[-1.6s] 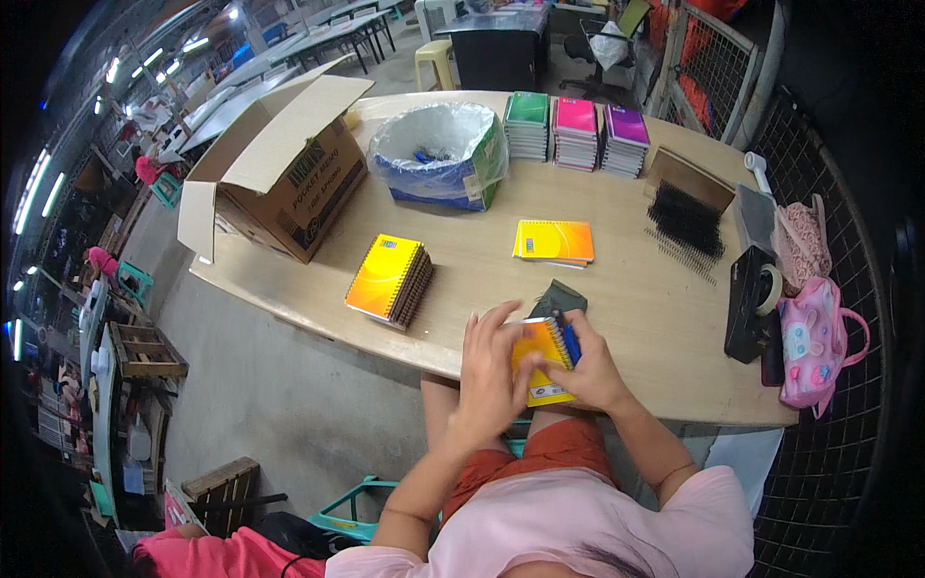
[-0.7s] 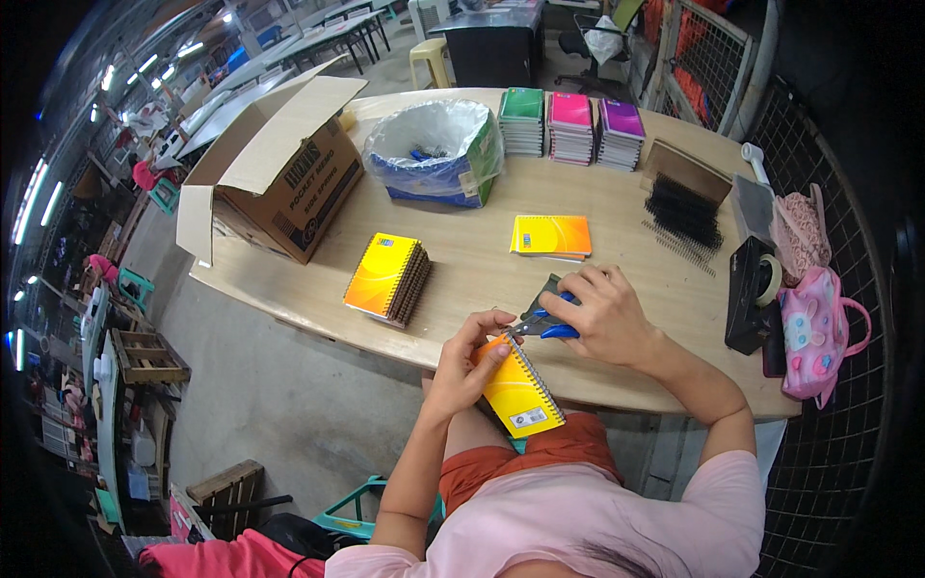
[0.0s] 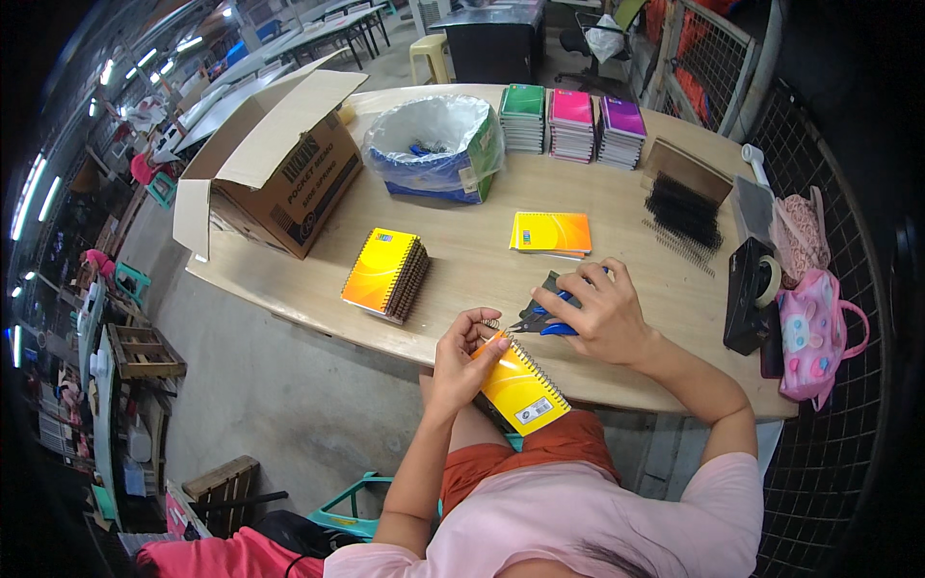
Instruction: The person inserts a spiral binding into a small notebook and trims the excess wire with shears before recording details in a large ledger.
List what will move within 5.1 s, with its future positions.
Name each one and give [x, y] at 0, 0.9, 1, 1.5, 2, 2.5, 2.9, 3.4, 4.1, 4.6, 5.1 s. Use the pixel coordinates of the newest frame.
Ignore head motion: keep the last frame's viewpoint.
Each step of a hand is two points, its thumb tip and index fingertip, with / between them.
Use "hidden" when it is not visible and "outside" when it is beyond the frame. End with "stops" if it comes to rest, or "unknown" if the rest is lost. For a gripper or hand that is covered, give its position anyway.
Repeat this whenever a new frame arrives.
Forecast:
yellow-orange pocket notebook: [520, 387] [527, 372] [532, 370] [428, 123] [464, 355] [369, 266] [383, 265] [384, 268] [373, 265] stops
blue-handled wire cutters: [546, 321] [556, 337] [561, 334] [608, 286] [563, 331] [549, 302] [628, 298] [670, 297] [612, 326] [632, 331] [632, 331]
dark green rubber pad: [548, 292] [548, 292] [548, 292] [548, 292] [548, 292] [542, 305] [620, 296] [664, 296] [678, 298] stops
left hand: [508, 340]/[496, 313] [514, 339]/[500, 314] [515, 331]/[499, 305] [393, 113]/[387, 107] [435, 300]/[435, 275] [325, 248]/[332, 239] [346, 245]/[351, 236] [347, 247]/[350, 232] [388, 303]/[375, 286] [285, 263]/[330, 237] [324, 237]/[378, 242]
right hand: [559, 322]/[543, 294] [554, 362]/[543, 329] [561, 357]/[550, 325] [608, 294]/[615, 272] [548, 349]/[557, 325] [547, 341]/[567, 290] [614, 331]/[635, 288] [656, 324]/[682, 290] [603, 344]/[625, 307] [469, 272]/[487, 250] [403, 237]/[441, 240]

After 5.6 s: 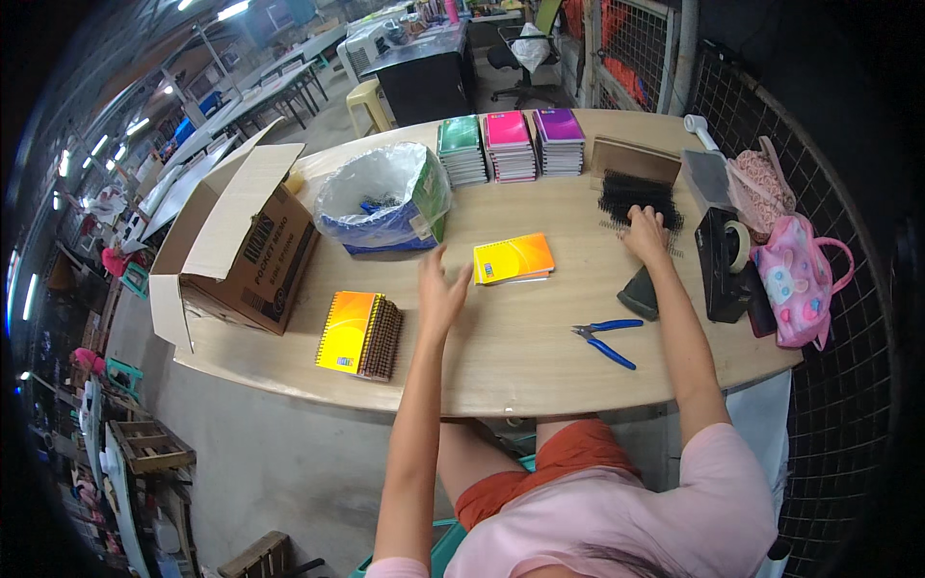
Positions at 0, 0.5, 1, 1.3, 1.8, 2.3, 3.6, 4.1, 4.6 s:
yellow-orange pocket notebook: [513, 257] [535, 295] [491, 313] [517, 351] [517, 348] [519, 350] [515, 351] [522, 358] [527, 362]
dark green rubber pad: [639, 295] [639, 295] [639, 295] [639, 295] [639, 295] [639, 295] [639, 295] [649, 288] [564, 340]
black spiral wire coil: hidden hidden [639, 250] [643, 256] [582, 321] [582, 337] [569, 339] [584, 352] [587, 375]
left hand: [471, 268]/[446, 247] [522, 294]/[506, 277] [467, 320]/[456, 290] [500, 358]/[495, 338] [502, 349]/[495, 340] [503, 350]/[495, 341] [505, 353]/[497, 345] [526, 358]/[502, 346] [529, 361]/[498, 347]
right hand: [624, 230]/[631, 221] [600, 285]/[605, 258] [624, 281]/[621, 263] [613, 232]/[611, 220] [570, 329]/[567, 322] [570, 345]/[563, 336] [549, 351]/[553, 339] [648, 313]/[646, 278] [581, 343]/[564, 337]

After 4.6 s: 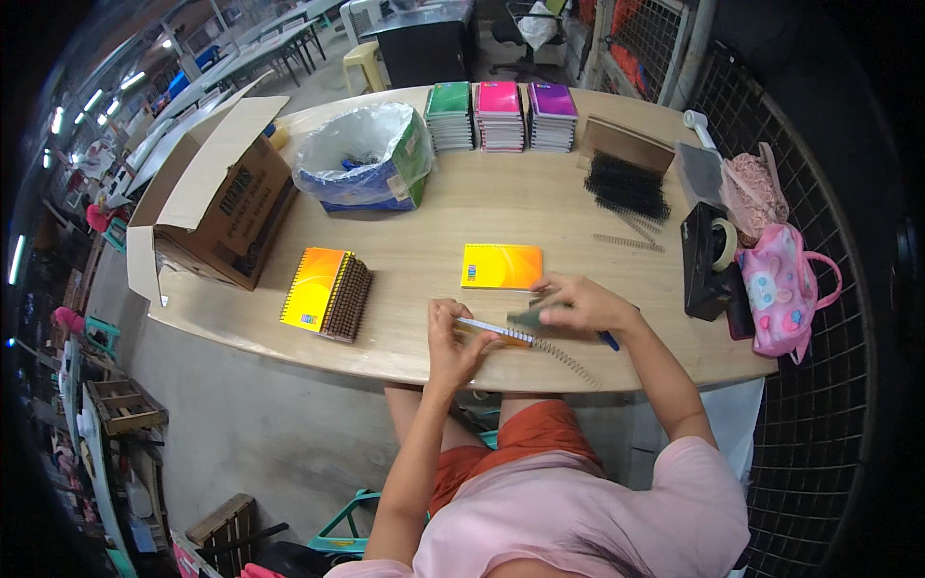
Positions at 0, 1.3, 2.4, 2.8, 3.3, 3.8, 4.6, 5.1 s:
yellow-orange pocket notebook: [494, 334] [499, 332] [488, 324] [497, 337] [499, 349] [500, 351] [487, 345] [482, 366]
blue-handled wire cutters: [607, 337] [607, 337] [587, 302] [606, 296] [487, 304] [491, 312] [525, 326] [519, 308]
dark green rubber pad: [535, 315] [508, 304] [570, 253] stops
black spiral wire coil: [556, 354] [532, 333] [492, 300] [505, 315] [502, 324] [499, 325] [486, 318] [485, 351]
left hand: [498, 334]/[467, 315] [457, 322]/[451, 313] [453, 315]/[426, 288] [459, 317]/[426, 280] [459, 327]/[424, 288] [458, 327]/[418, 289] [478, 340]/[455, 311] [455, 332]/[451, 301]
right hand: [552, 321]/[536, 313] [516, 313]/[504, 304] [588, 312]/[606, 278] [599, 307]/[610, 279] [507, 318]/[485, 290] [510, 318]/[494, 299] [507, 344]/[521, 311] [515, 317]/[518, 281]

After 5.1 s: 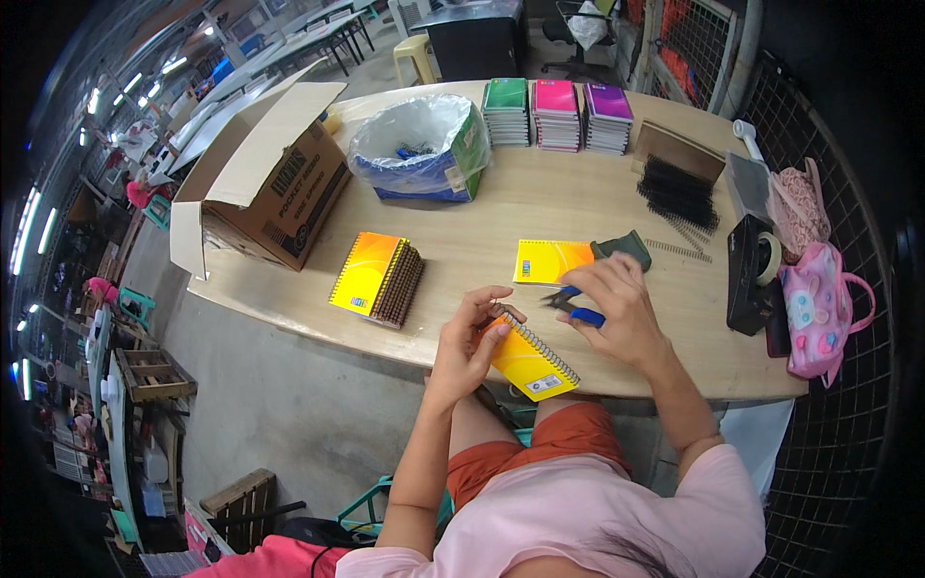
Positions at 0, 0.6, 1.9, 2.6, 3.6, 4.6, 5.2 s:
yellow-orange pocket notebook: [530, 361] [529, 372] [521, 382] [522, 372] [406, 178] [363, 267] [367, 270]
blue-handled wire cutters: [575, 305] [547, 319] [542, 320] [546, 326] [596, 346] [602, 341] [667, 318]
black spiral wire coil: [536, 345] [539, 359] [535, 368] [535, 351] [394, 156] [386, 271] hidden
left hand: [507, 325]/[505, 295] [508, 338]/[505, 295] [512, 335]/[512, 307] [509, 328]/[501, 305] [369, 172]/[364, 163] [385, 314]/[379, 297] [525, 254]/[505, 242]
right hand: [567, 314]/[572, 279] [550, 318]/[546, 291] [558, 322]/[555, 302] [560, 331]/[547, 302] [622, 342]/[628, 314] [628, 342]/[640, 308] [668, 291]/[675, 270]

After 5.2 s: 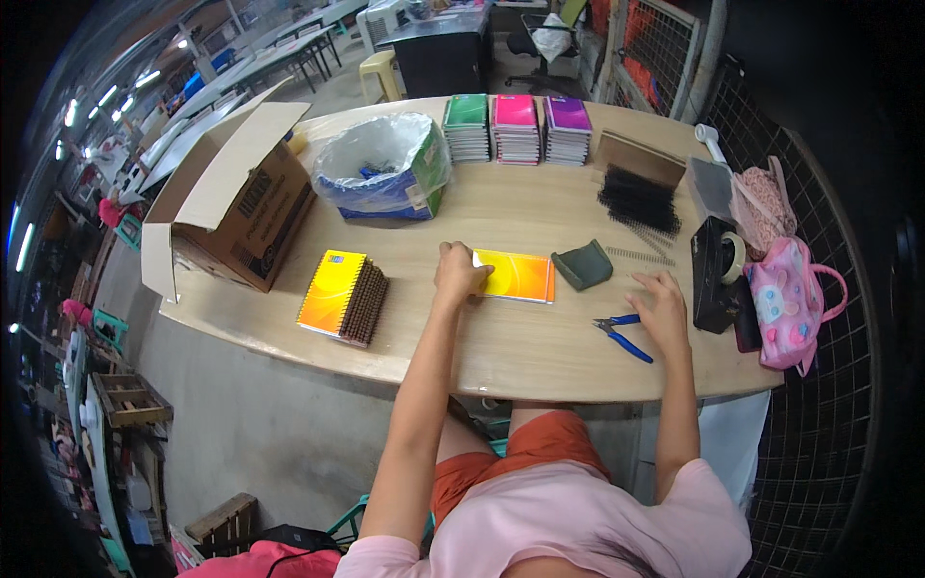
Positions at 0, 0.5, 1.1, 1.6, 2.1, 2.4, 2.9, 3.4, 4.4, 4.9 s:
yellow-orange pocket notebook: [513, 275] [498, 324] [507, 329] [507, 325] [507, 326] [504, 328] [511, 336] [513, 336] [518, 335] [514, 341]
dark green rubber pad: [582, 264] [582, 264] [582, 264] [582, 264] [582, 264] [582, 264] [569, 309] [553, 324] [521, 312] [505, 310]
black spiral wire coil: [639, 256] [630, 255] [567, 314] [567, 317] [570, 315] [569, 321] [574, 340] [573, 345] [546, 339] [528, 342]
left hand: [486, 268]/[466, 256] [465, 334]/[468, 314] [480, 326]/[479, 318] [480, 326]/[480, 318] [483, 326]/[481, 319] [481, 327]/[480, 320] [511, 338]/[488, 324] [513, 337]/[490, 324] [502, 334]/[484, 316] [476, 329]/[459, 309]
right hand: [631, 296]/[638, 275] [612, 259]/[609, 248] [551, 321]/[548, 312] [551, 326]/[550, 313] [541, 326]/[544, 311] [536, 326]/[539, 306] [579, 306]/[557, 289] [563, 323]/[549, 308] [534, 320]/[525, 307] [522, 319]/[512, 307]

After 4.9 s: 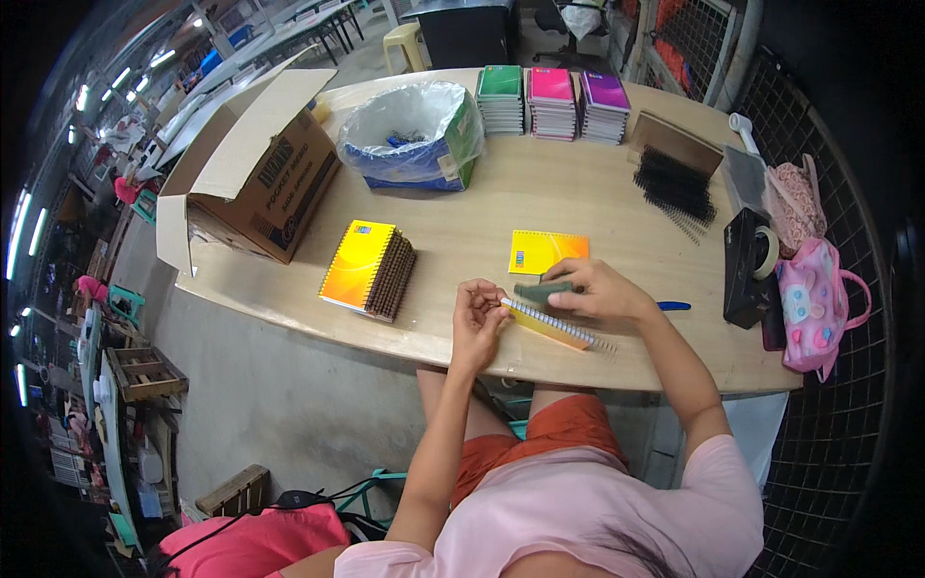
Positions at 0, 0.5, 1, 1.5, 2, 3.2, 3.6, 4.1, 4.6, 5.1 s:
yellow-orange pocket notebook: [548, 324] [549, 318] [536, 320] [537, 349] [529, 343] [529, 370] [525, 371] stops
blue-handled wire cutters: [669, 306] [669, 306] [649, 318] [517, 324] [531, 316] [559, 314] [547, 312] [541, 317] [539, 315] [529, 317]
dark green rubber pad: [543, 292] [609, 247] [633, 259] stops
black spiral wire coil: [561, 325] [562, 305] [544, 296] [550, 329] [530, 318] [538, 358] [533, 357] [530, 358] [533, 353] [529, 349]
left hand: [508, 309]/[491, 287] [511, 308]/[491, 275] [495, 303]/[469, 278] [496, 318]/[465, 285] [491, 319]/[457, 292] [507, 329]/[501, 301] [502, 332]/[496, 297] [497, 331]/[492, 299] [501, 327]/[491, 299] [495, 323]/[483, 297]
right hand: [558, 301]/[546, 288] [618, 267]/[620, 237] [652, 321]/[659, 295] [551, 305]/[534, 282] [547, 319]/[539, 293] [556, 314]/[554, 278] [547, 312]/[543, 282] [543, 309]/[537, 284] [553, 311]/[548, 292] [544, 299]/[529, 278]

